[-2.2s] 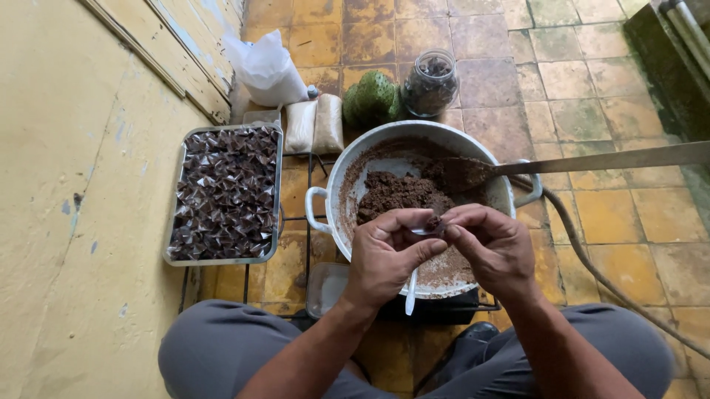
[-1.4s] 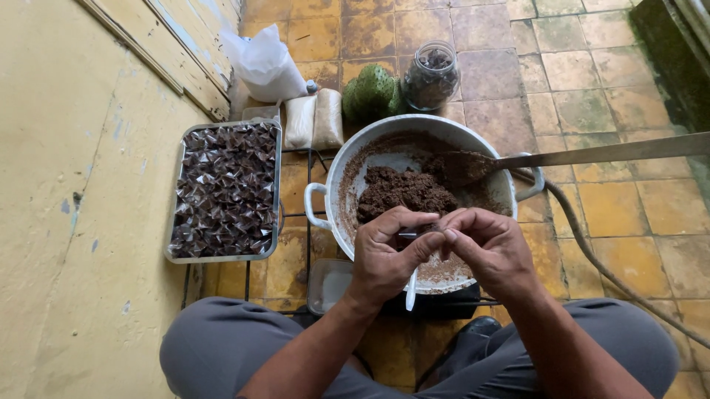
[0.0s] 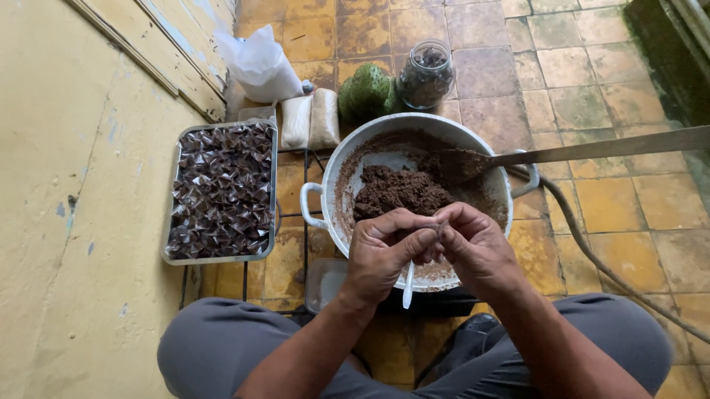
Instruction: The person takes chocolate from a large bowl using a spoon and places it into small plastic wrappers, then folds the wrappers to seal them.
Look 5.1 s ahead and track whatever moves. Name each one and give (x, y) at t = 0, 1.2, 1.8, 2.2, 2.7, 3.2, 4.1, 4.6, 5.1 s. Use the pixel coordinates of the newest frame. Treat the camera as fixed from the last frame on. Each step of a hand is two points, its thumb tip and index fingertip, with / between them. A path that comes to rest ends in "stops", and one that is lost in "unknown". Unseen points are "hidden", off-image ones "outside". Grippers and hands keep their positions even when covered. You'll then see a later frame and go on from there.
small clear plastic wrapper with chocolate filling: (436, 229) (429, 223) (425, 232) (433, 242) (430, 243) (432, 244) (425, 224) (429, 224) (433, 224)
left hand: (438, 232)/(438, 221) (431, 226)/(426, 213) (418, 218)/(423, 212) (424, 223)/(427, 217) (424, 224)/(426, 221) (424, 227)/(425, 227) (420, 220)/(421, 213) (427, 223)/(425, 217) (432, 231)/(427, 219)
right hand: (441, 230)/(435, 221) (429, 235)/(435, 220) (433, 227)/(426, 220) (440, 225)/(429, 224) (440, 231)/(436, 231) (443, 229)/(439, 232) (430, 238)/(431, 218) (434, 232)/(433, 218) (439, 233)/(437, 224)

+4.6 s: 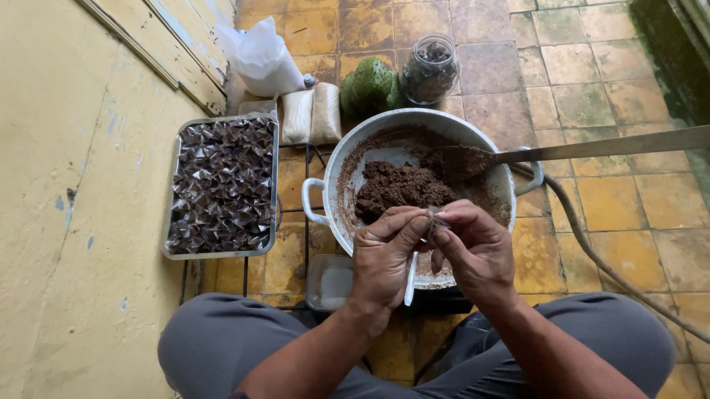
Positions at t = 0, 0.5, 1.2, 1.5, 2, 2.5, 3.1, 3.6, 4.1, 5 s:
left hand: (432, 220)/(430, 214) (437, 228)/(432, 216) (443, 234)/(442, 221) (438, 231)/(436, 222) (436, 231)/(437, 223) (437, 233)/(439, 225) (437, 235)/(438, 228) (424, 222)/(418, 214) (429, 227)/(428, 219) (439, 232)/(435, 221)
right hand: (439, 229)/(438, 215) (443, 230)/(442, 221) (448, 233)/(447, 225) (445, 234)/(444, 220) (445, 235)/(448, 222) (447, 238)/(448, 226) (446, 237)/(450, 231) (442, 233)/(446, 223) (453, 227)/(446, 218) (450, 230)/(446, 221)

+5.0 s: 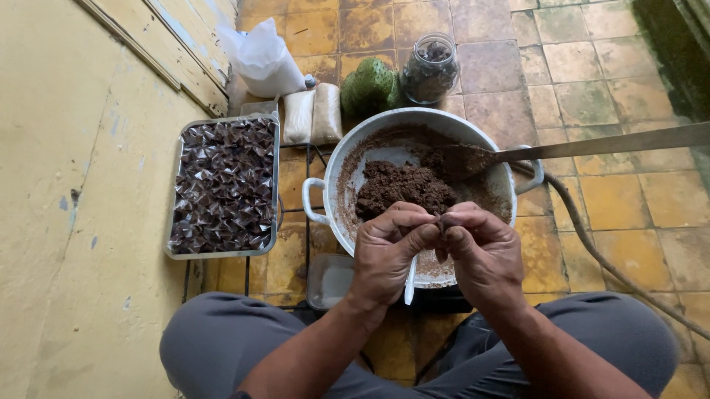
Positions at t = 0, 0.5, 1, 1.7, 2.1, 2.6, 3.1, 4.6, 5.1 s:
right hand: (450, 228)/(447, 219) (449, 227)/(441, 221) (449, 230)/(444, 220) (450, 228)/(446, 224) (480, 221)/(445, 217) (449, 229)/(443, 220) (444, 233)/(442, 223) (445, 232)/(445, 219) (451, 225)/(451, 218)

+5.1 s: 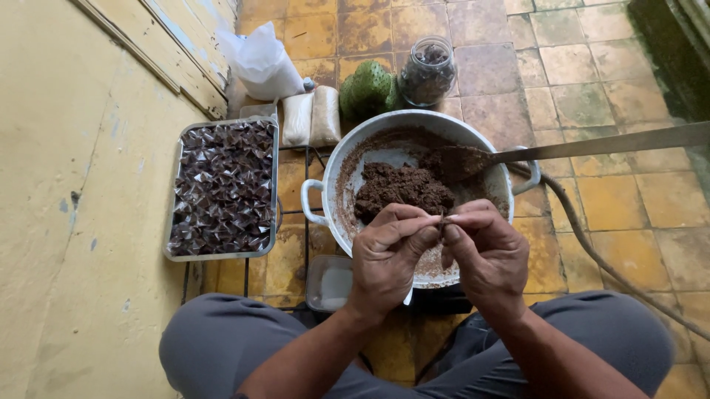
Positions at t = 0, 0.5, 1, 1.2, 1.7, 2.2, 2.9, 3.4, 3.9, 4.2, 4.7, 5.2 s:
left hand: (440, 232)/(440, 220) (438, 231)/(441, 221) (422, 218)/(428, 212) (427, 222)/(431, 211) (440, 235)/(417, 195) (431, 231)/(393, 187) (432, 233)/(390, 184) (433, 232)/(399, 193) (421, 224)/(396, 194) (430, 229)/(401, 196) (447, 242)/(427, 221) (434, 224)/(432, 217)
right hand: (450, 226)/(449, 220) (447, 229)/(449, 221) (446, 233)/(445, 211) (443, 228)/(443, 215) (453, 223)/(449, 214) (446, 228)/(446, 221) (445, 229)/(444, 222) (446, 226)/(438, 224) (463, 221)/(446, 214) (441, 229)/(439, 219) (450, 221)/(450, 212) (447, 225)/(447, 201)

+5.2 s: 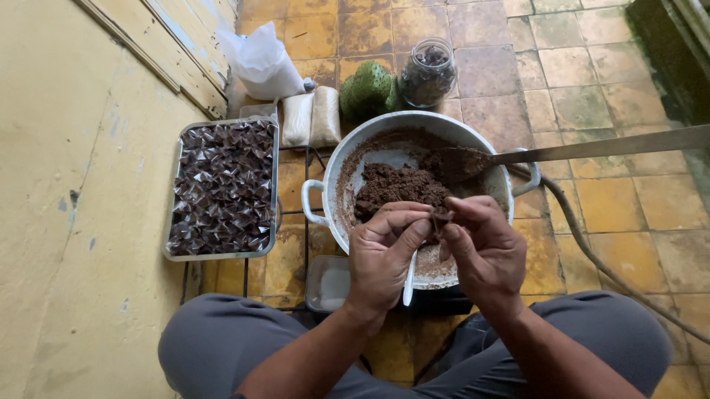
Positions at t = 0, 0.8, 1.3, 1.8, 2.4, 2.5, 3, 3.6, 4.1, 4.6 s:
left hand: (436, 224)/(433, 217) (434, 233)/(392, 193) (435, 235)/(394, 190) (433, 235)/(397, 196) (436, 233)/(400, 199) (436, 234)/(399, 201) (433, 231)/(397, 203) (436, 234)/(401, 206) (437, 233)/(405, 207) (429, 224)/(405, 184)
right hand: (448, 225)/(449, 200) (451, 224)/(447, 217) (447, 230)/(447, 222) (446, 233)/(447, 223) (447, 233)/(445, 219) (449, 235)/(445, 221) (473, 228)/(450, 211) (448, 233)/(446, 220) (451, 230)/(447, 220) (461, 220)/(441, 206)

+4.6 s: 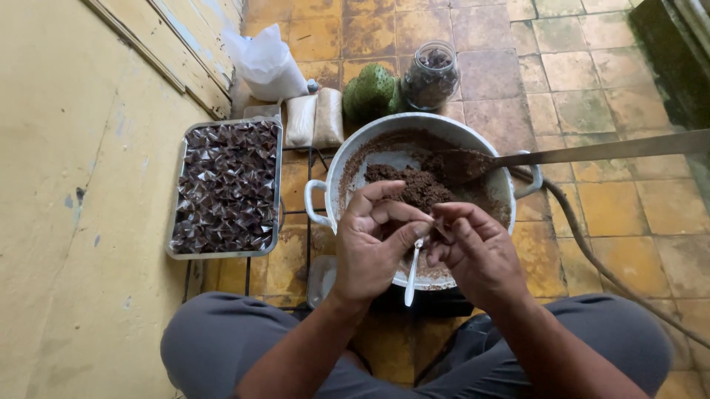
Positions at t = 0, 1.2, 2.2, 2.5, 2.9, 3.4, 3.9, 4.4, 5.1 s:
small clear plastic wrapper with chocolate filling: (437, 225) (437, 226) (436, 222) (435, 223) (383, 200) (199, 143) hidden hidden hidden
left hand: (428, 224)/(404, 184) (434, 237)/(397, 189) (436, 232)/(400, 189) (436, 232)/(405, 190) (371, 202)/(344, 170) (202, 141)/(177, 135) (210, 147)/(192, 142) (185, 142)/(181, 143) (247, 167)/(224, 141)
right hand: (460, 221)/(440, 206) (448, 232)/(444, 224) (443, 229)/(462, 195) (443, 231)/(463, 203) (498, 200)/(497, 195) (559, 195)/(561, 188) (538, 194)/(544, 164) (537, 192)/(542, 190) (481, 201)/(478, 202)

